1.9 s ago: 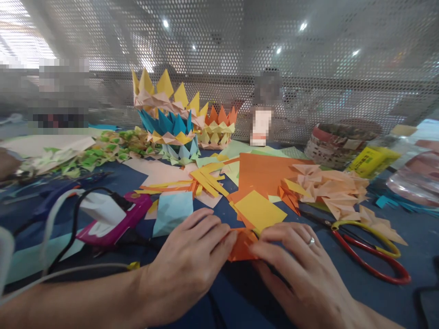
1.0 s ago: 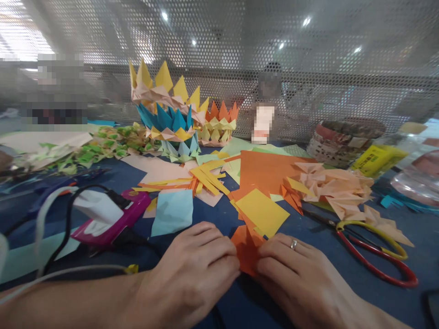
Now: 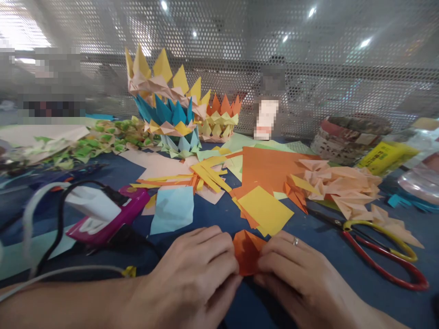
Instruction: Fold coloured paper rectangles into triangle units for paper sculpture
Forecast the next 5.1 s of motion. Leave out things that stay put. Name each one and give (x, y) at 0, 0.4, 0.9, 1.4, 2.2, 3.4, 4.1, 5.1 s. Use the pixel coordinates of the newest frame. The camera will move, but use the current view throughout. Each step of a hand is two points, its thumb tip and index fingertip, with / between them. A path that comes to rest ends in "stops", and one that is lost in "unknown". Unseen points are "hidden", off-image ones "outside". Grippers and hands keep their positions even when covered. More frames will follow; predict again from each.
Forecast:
left hand: (238, 266)/(237, 281) (231, 259)/(227, 275) (229, 259)/(226, 272) (218, 269)/(237, 271) (232, 284)/(223, 307) (235, 278)/(227, 297) (234, 276)/(226, 296) (242, 273)/(244, 281)
right hand: (258, 265)/(260, 281) (259, 257)/(258, 270) (259, 258)/(262, 271) (256, 257)/(261, 268) (260, 258)/(263, 272) (264, 255)/(257, 241) (274, 238)/(264, 238) (266, 248)/(251, 234)

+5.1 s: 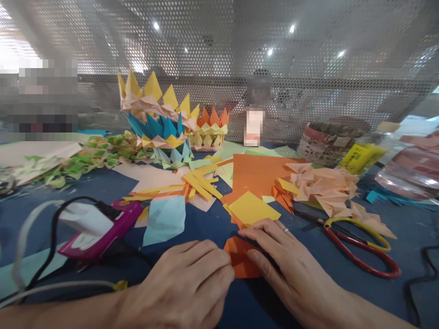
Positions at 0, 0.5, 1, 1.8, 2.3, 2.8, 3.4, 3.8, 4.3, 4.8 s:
orange folded paper unit: (241, 257) (243, 258) (246, 256) (233, 257) (245, 257) (237, 269) (238, 269) (239, 270) (241, 272) (241, 273)
left hand: (226, 272)/(230, 281) (233, 277)/(239, 278) (223, 269)/(234, 273) (246, 301)/(233, 271) (214, 258)/(231, 261) (223, 272)/(225, 279) (239, 282)/(245, 285) (232, 281)/(241, 287) (241, 286)/(251, 294) (241, 286)/(250, 292)
right hand: (251, 249)/(239, 236) (255, 241)/(243, 240) (257, 241)/(252, 247) (255, 284)/(237, 272) (261, 252)/(251, 247) (248, 270)/(244, 268) (251, 274)/(257, 295) (246, 277)/(259, 298) (251, 268)/(251, 275) (255, 271)/(254, 291)

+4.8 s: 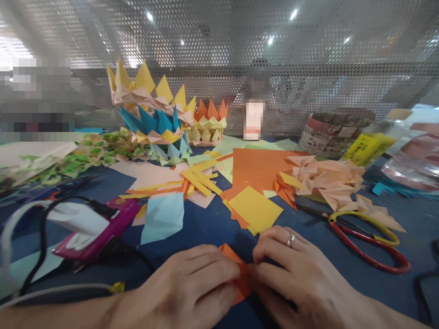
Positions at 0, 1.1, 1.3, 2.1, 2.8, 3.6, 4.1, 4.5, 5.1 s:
orange folded paper unit: (241, 272) (238, 269) (238, 268) (236, 268) (234, 270) (239, 265) (232, 267) (231, 266) (231, 281)
left hand: (241, 288)/(251, 292) (229, 280)/(239, 302) (228, 271)/(233, 295) (221, 265)/(218, 285) (214, 262)/(231, 265) (222, 272)/(253, 274) (214, 296)/(230, 281) (210, 302)/(221, 294) (227, 249)/(239, 245)
right hand: (256, 269)/(256, 290) (253, 272)/(260, 292) (257, 276)/(264, 287) (256, 267)/(262, 282) (256, 263)/(255, 268) (260, 271)/(245, 283) (269, 277)/(256, 300) unknown

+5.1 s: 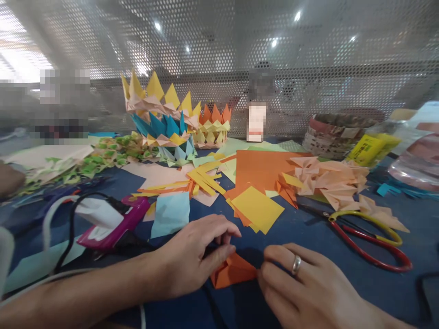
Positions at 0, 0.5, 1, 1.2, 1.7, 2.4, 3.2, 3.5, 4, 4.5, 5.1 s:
orange folded paper unit: (233, 271) (237, 301) (234, 253) (240, 253) (244, 252) (243, 250) (241, 252) (242, 252) (236, 248) stops
left hand: (230, 243)/(241, 240) (226, 265)/(248, 290) (218, 254)/(234, 249) (223, 255)/(235, 258) (230, 260)/(238, 272) (229, 248)/(230, 261) (225, 245)/(230, 251) (224, 249)/(241, 253) (224, 266)/(233, 272) (223, 266)/(232, 263) (220, 273)/(234, 270)
right hand: (267, 275)/(265, 294) (266, 272)/(260, 282) (251, 270)/(244, 260) (249, 271)/(248, 270) (254, 256)/(255, 274) (256, 251)/(261, 266) (259, 252)/(260, 254) (256, 252)/(244, 241) (254, 250)/(246, 259) (246, 242)/(240, 231) (247, 246)/(237, 242)

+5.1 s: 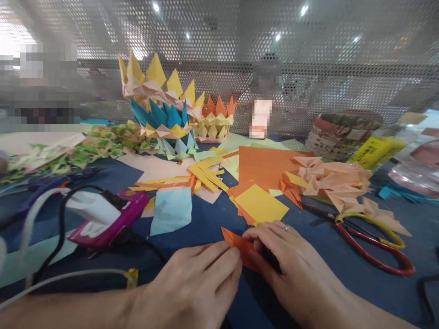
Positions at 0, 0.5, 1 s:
orange folded paper unit: (242, 249) (245, 252) (246, 258)
left hand: (234, 280)/(242, 272) (233, 269)/(237, 272) (236, 270)/(242, 268)
right hand: (253, 247)/(243, 243) (261, 240)/(250, 236) (263, 255)/(244, 266)

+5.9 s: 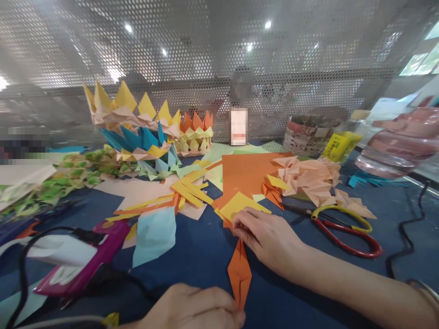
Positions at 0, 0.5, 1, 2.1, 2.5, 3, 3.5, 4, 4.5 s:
orange folded paper unit: (239, 273) (244, 283) (281, 189) (267, 189) stops
yellow paper square: (240, 207) (240, 207) (240, 207) (245, 219) (246, 216) (223, 278) (211, 268) stops
right hand: (238, 227)/(237, 232) (241, 263)/(245, 254) (291, 182)/(287, 186) (257, 217)/(259, 203) (258, 220)/(259, 204) (248, 240)/(239, 225) (248, 281)/(240, 250) (244, 246)/(270, 258) (239, 252)/(250, 247)

